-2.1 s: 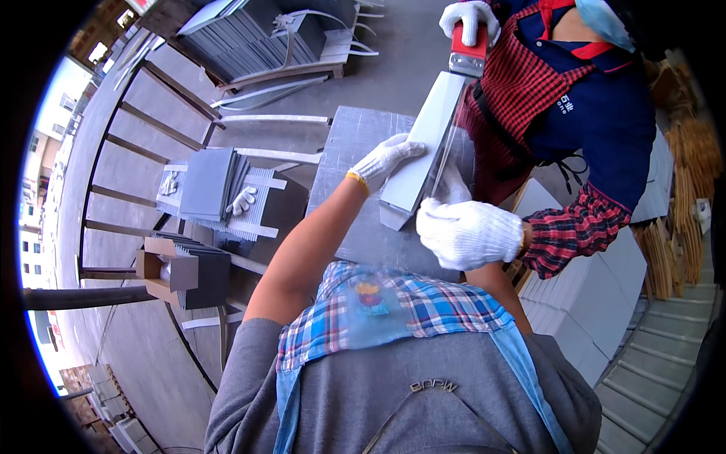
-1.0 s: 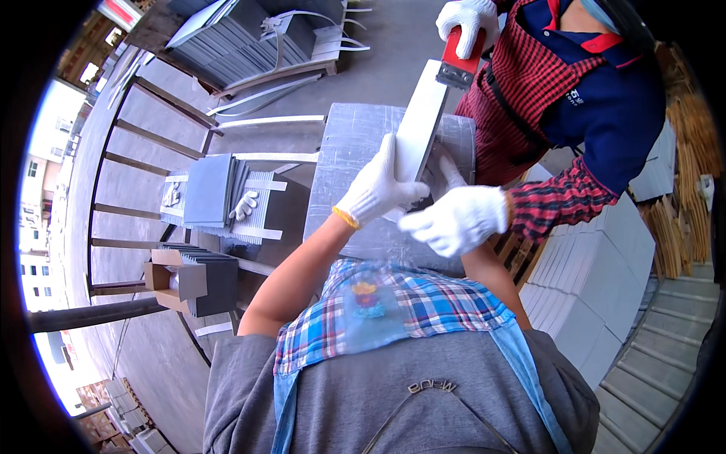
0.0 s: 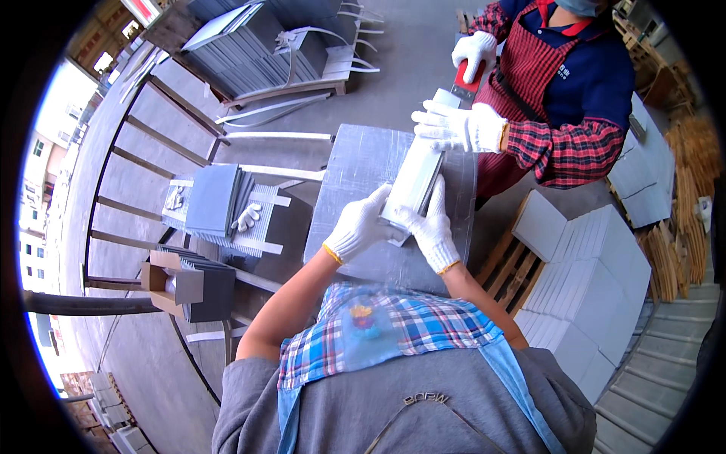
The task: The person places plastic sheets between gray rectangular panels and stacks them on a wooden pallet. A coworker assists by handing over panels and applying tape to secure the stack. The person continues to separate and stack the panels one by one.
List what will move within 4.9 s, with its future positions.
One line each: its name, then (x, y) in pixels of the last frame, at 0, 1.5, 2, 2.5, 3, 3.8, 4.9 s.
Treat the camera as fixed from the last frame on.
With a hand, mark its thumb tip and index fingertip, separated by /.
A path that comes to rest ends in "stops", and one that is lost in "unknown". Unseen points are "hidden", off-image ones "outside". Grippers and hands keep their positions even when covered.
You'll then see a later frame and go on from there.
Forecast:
flat white box: (420, 168) (428, 166) (435, 176) (457, 189) (477, 212) (493, 202) (534, 218)
left hand: (399, 234)/(392, 187) (398, 235)/(393, 217) (385, 216)/(395, 219) (404, 216)/(400, 225) (426, 225)/(405, 225) (440, 208)/(432, 215) (513, 207)/(504, 212)
right hand: (395, 210)/(437, 178) (387, 211)/(451, 175) (399, 217)/(464, 180) (447, 238)/(500, 214) (519, 248)/(507, 261) (519, 230)/(500, 239) (554, 234)/(546, 240)

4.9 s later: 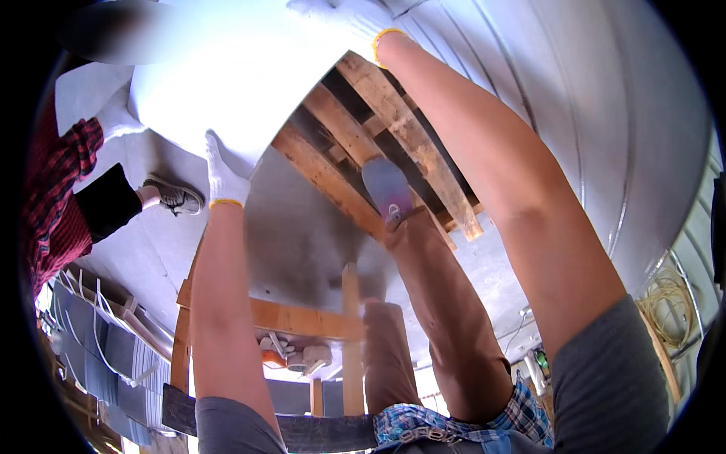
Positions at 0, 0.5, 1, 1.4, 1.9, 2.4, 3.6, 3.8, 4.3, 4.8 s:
flat white box: (233, 68) (243, 69) (249, 56) (266, 30) (230, 37) stops
left hand: (205, 133)/(223, 129) (202, 128)/(223, 125) (198, 114)/(220, 110) (227, 114)/(235, 114) (471, 377)/(458, 356) outside/(321, 441) (403, 409)/(403, 400) (396, 417)/(398, 409) (358, 437)/(356, 431) (327, 438)/(328, 432)
right hand: (293, 13)/(313, 23) (315, 100)/(346, 88) (273, 81)/(294, 87) (304, 95)/(309, 95) (478, 312)/(482, 305) (474, 322)/(473, 305) (400, 371)/(397, 359) (383, 394)/(379, 383) (321, 445)/(313, 437) (271, 427)/(261, 420)

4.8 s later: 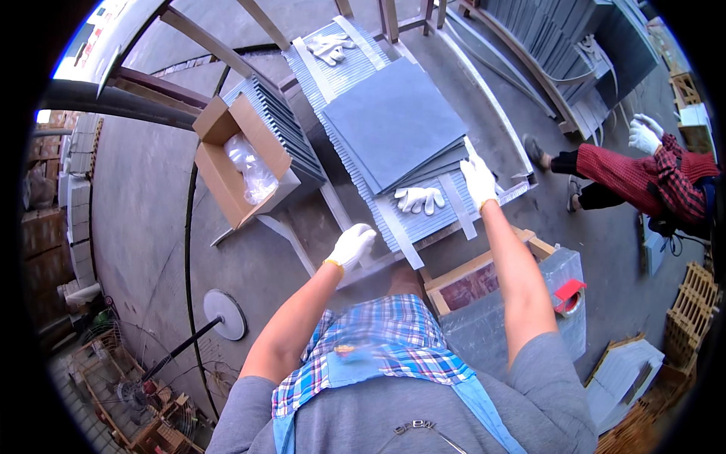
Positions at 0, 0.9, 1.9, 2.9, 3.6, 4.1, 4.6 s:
gray square panel: (395, 123) (388, 120) (434, 263) (501, 315) (512, 316) (519, 316) (519, 316)
red tape dispenser: (569, 299) (569, 299) (569, 299) (569, 299) (574, 332) stops
left hand: (374, 233)/(373, 232) (382, 176)/(376, 186) (376, 221)/(376, 236) (473, 285)/(463, 287) (486, 291)/(474, 294) (457, 277)/(445, 272) (263, 237)/(262, 243)
right hand: (460, 163)/(470, 156) (448, 111)/(462, 120) (456, 316)/(452, 320) (556, 305)/(569, 308) (566, 331)/(574, 330) (506, 325)/(525, 320) (459, 308)/(463, 295)

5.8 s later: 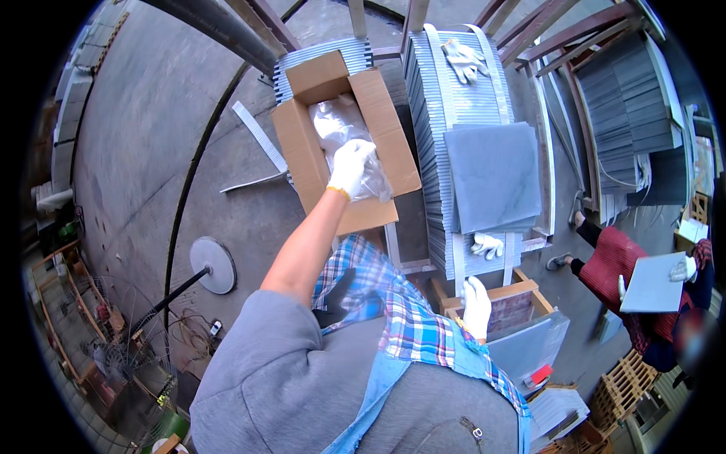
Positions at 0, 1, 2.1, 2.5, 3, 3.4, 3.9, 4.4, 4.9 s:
clear plastic sheet: (365, 170) (519, 272) (504, 394) (505, 378) (500, 353) (491, 356) (491, 354) (438, 352) (491, 356)
clear plastic sheet: hidden hidden hidden hidden (510, 352) (442, 282) (487, 341) (500, 328) (512, 315)
left hand: (372, 148)/(373, 150) (471, 304)/(468, 296) (524, 392)/(539, 362) (531, 370)/(529, 369) (536, 329)/(534, 335) (428, 303)/(426, 297) (497, 350)/(518, 326) (440, 364)/(434, 356) (515, 338)/(512, 329)
right hand: (466, 287)/(467, 281) (529, 304)/(531, 299) (528, 374)/(527, 370) (530, 373)/(528, 368) (509, 369)/(510, 368) (504, 378)/(503, 374) (499, 376)/(498, 372) (456, 381)/(454, 377) (511, 375)/(511, 372)

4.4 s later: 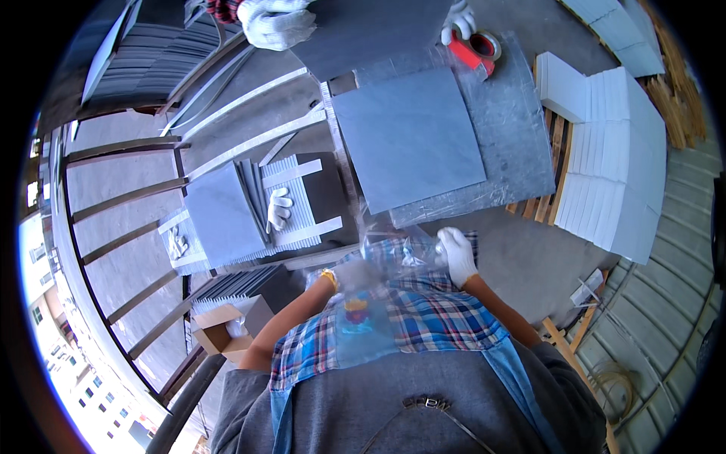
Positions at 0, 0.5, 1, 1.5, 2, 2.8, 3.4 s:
clear plastic sheet: (403, 252) (410, 174) (395, 156) (403, 130) (405, 150) (411, 183) hidden
clear plastic sheet: (325, 209) (313, 189) (303, 160) (293, 164) (351, 163) (285, 179) (294, 197)
left hand: (380, 283)/(379, 280) (366, 152)/(359, 157) (356, 119)/(347, 126) (345, 109)/(335, 110) (407, 174)/(403, 149) (343, 144)/(340, 134) (354, 180)/(336, 155)
right hand: (443, 232)/(439, 233) (454, 122)/(455, 119) (409, 89)/(419, 63) (428, 126)/(441, 109) (431, 126)/(445, 109) (452, 135)/(462, 117) (490, 155)/(505, 146)

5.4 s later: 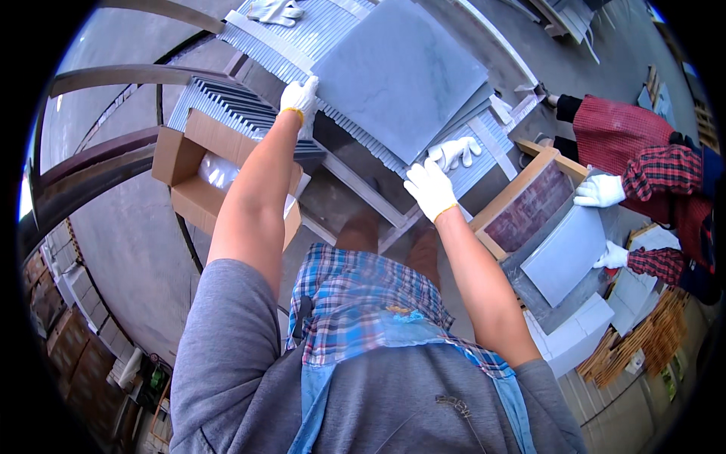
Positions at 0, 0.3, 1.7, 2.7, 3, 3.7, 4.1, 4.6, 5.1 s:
clear plastic sheet: hidden hidden hidden hidden hidden (530, 292) (528, 294) (532, 278) (541, 271)
gray square panel with dark streak: (399, 77) (398, 77) (506, 252) (564, 251) (564, 252) (572, 259) stops
left hand: (317, 81)/(309, 93) (322, 78)/(309, 88) (420, 268)/(405, 274) (504, 274)/(504, 263) (508, 273)/(509, 264) (558, 261)/(549, 273) (566, 266)/(545, 249) (531, 251)/(529, 247) (559, 216)/(553, 216)
right hand: (419, 168)/(414, 161) (420, 155)/(411, 154) (530, 272)/(520, 269) (579, 274)/(567, 277) (576, 274)/(569, 278) (546, 306)/(547, 277) (551, 295)/(545, 289) (557, 296)/(555, 291) (561, 291)/(565, 288)

